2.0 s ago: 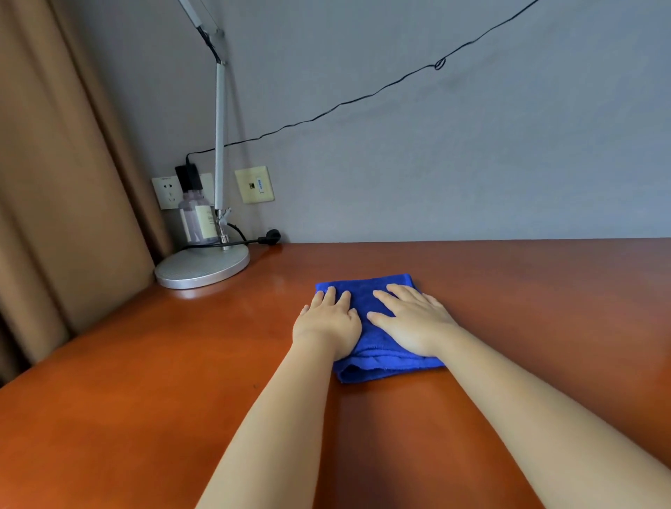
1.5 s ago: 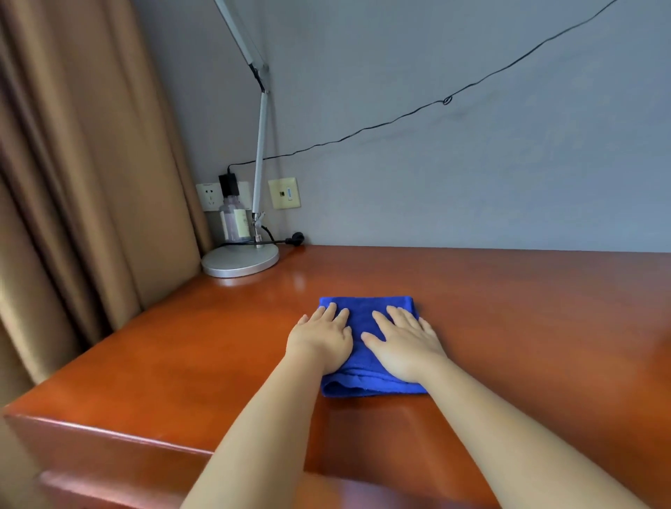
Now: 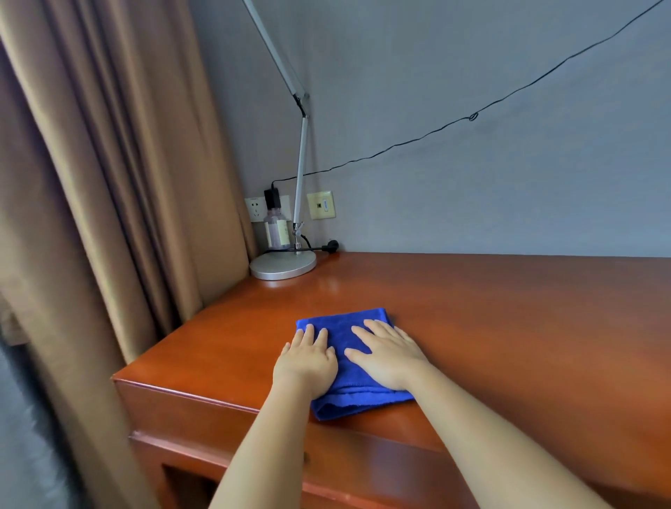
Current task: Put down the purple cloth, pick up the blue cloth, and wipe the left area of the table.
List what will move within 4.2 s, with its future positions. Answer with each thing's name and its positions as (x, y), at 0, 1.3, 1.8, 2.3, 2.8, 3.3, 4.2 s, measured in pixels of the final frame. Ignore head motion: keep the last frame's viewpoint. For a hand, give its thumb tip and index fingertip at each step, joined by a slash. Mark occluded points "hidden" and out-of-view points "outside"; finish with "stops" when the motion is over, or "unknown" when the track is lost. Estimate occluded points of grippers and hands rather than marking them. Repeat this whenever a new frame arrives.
blue folded cloth: (351, 362) (433, 345) (428, 307) (433, 322) (412, 343) (373, 344) (376, 344)
left hand: (330, 342)/(323, 323) (411, 323)/(404, 305) (409, 290)/(404, 277) (414, 305)/(407, 291) (389, 321)/(387, 305) (352, 327)/(344, 312) (295, 328)/(313, 316)
right hand: (346, 346)/(353, 321) (430, 327)/(433, 306) (424, 292)/(429, 277) (431, 306)/(435, 290) (406, 326)/(417, 307) (371, 328)/(374, 307) (335, 373)/(356, 364)

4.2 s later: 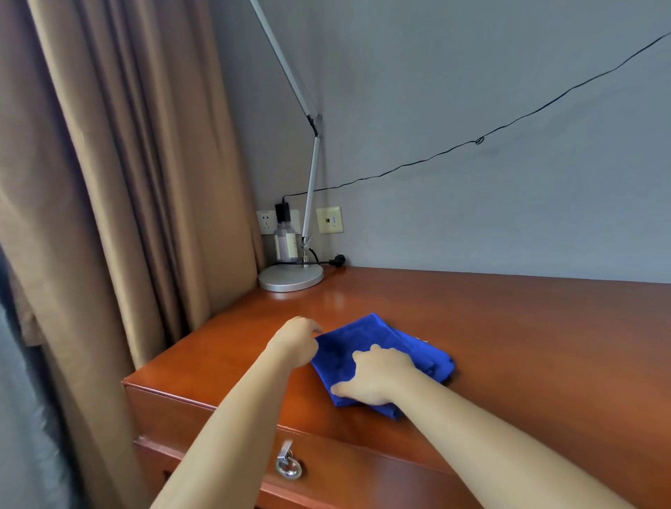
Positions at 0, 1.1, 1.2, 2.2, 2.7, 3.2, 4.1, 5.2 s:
blue folded cloth: (380, 360) (342, 375) (353, 370) (367, 375) (463, 419) (472, 361) (487, 373) (483, 330)
left hand: (300, 341)/(318, 329) (294, 345)/(306, 345) (303, 341)/(307, 340) (335, 356)/(327, 336) (422, 389)/(407, 362) (440, 337)/(430, 319) (454, 348)/(442, 329) (455, 310)/(448, 297)
right hand: (338, 387)/(359, 379) (351, 332)/(356, 347) (340, 349)/(343, 349) (347, 361)/(351, 337) (441, 399)/(442, 366) (453, 341)/(456, 321) (467, 354)/(470, 332) (469, 312)/(471, 300)

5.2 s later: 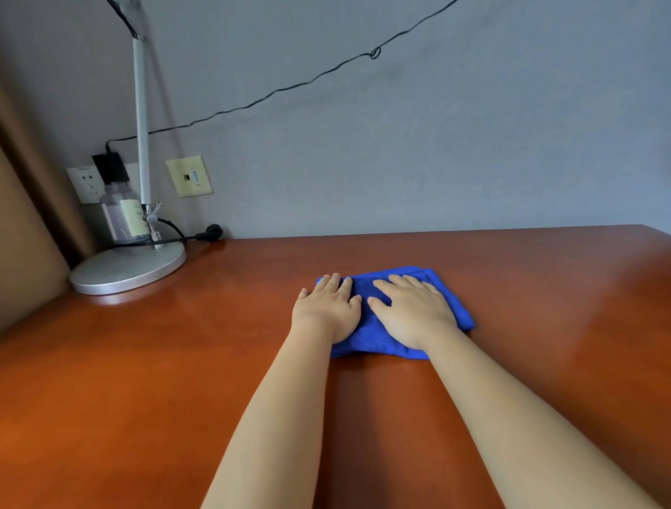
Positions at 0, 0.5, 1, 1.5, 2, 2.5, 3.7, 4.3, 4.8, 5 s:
blue folded cloth: (390, 313) (402, 348) (425, 401) (399, 323) (380, 265) (378, 248) (363, 252) (368, 265) (389, 327) (393, 343)
left hand: (355, 292)/(347, 273) (362, 325)/(351, 299) (375, 368)/(361, 332) (363, 300)/(356, 280) (353, 249)/(347, 238) (352, 232)/(348, 224) (336, 236)/(333, 226) (337, 252)/(333, 240) (349, 308)/(342, 285) (350, 322)/(343, 298)
right hand: (371, 294)/(374, 275) (377, 330)/(383, 301) (396, 380)/(400, 336) (378, 304)/(383, 280) (364, 252)/(368, 238) (363, 234)/(367, 225) (346, 239)/(353, 228) (350, 254)/(355, 240) (366, 313)/(372, 286) (368, 328)/(375, 298)

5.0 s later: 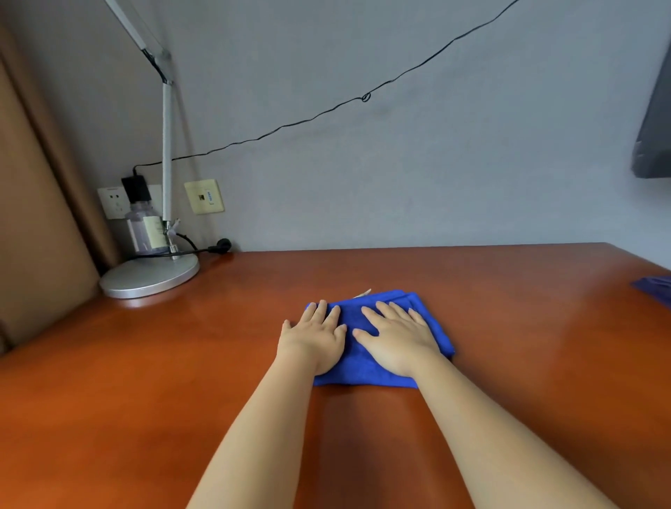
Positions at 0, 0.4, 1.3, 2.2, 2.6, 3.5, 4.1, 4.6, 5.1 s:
blue folded cloth: (376, 340) (375, 336) (367, 281) (378, 280) (403, 337) (468, 416) (438, 312) (422, 264) (427, 269)
left hand: (340, 321)/(335, 302) (339, 319)/(334, 300) (337, 267)/(335, 256) (350, 267)/(345, 256) (368, 321)/(358, 301) (417, 385)/(402, 350) (405, 292)/(398, 276) (397, 252)/(391, 243) (401, 257)/(395, 248)
right hand: (355, 326)/(362, 303) (352, 322)/(359, 299) (348, 270)/(354, 257) (362, 268)/(366, 256) (381, 324)/(386, 299) (438, 397)/(437, 356) (417, 297)/(420, 278) (407, 254)/(410, 243) (412, 259)/(415, 248)

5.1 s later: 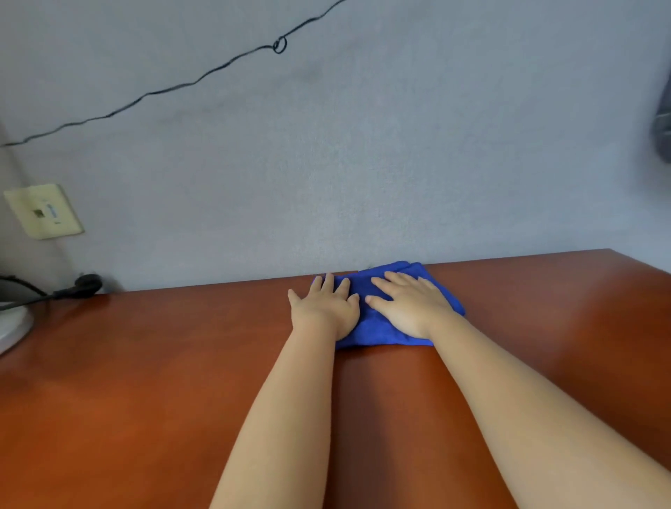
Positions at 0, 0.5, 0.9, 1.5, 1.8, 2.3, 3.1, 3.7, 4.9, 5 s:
blue folded cloth: (390, 306) (459, 449) outside outside outside (506, 360) (453, 281) (513, 358) outside outside
left hand: (352, 291)/(344, 275) (395, 423)/(375, 373) outside outside outside/(498, 464) (452, 333)/(437, 307) (420, 264)/(411, 253) (465, 339)/(445, 311) outside outside
right hand: (368, 294)/(372, 274) (424, 430)/(420, 370) outside outside outside/(575, 473) (482, 341)/(474, 309) (440, 265)/(438, 253) (492, 341)/(483, 309) outside outside

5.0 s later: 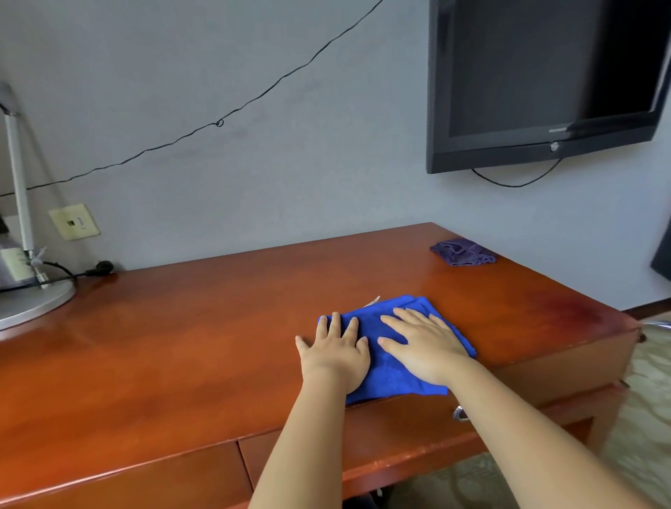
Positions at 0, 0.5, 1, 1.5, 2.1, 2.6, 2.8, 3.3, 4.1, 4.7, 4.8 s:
blue folded cloth: (398, 348) (404, 301) (443, 341) (470, 314) (489, 318) (515, 315) (514, 301) (520, 295) (554, 313) (553, 305) (555, 311)
left hand: (362, 334)/(353, 313) (377, 291)/(369, 277) (410, 326)/(400, 307) (441, 299)/(432, 283) (459, 301)/(449, 285) (485, 297)/(476, 280) (488, 284)/(478, 269) (494, 281)/(484, 267) (521, 290)/(511, 275) (527, 289)/(514, 274) (527, 294)/(514, 278)
right hand: (380, 334)/(381, 309) (392, 289)/(392, 273) (428, 327)/(428, 303) (458, 302)/(459, 282) (477, 304)/(478, 286) (502, 301)/(504, 281) (504, 287)/(505, 270) (510, 282)/(516, 267) (541, 295)/(546, 278) (545, 289)/(548, 274) (545, 296)/(550, 279)

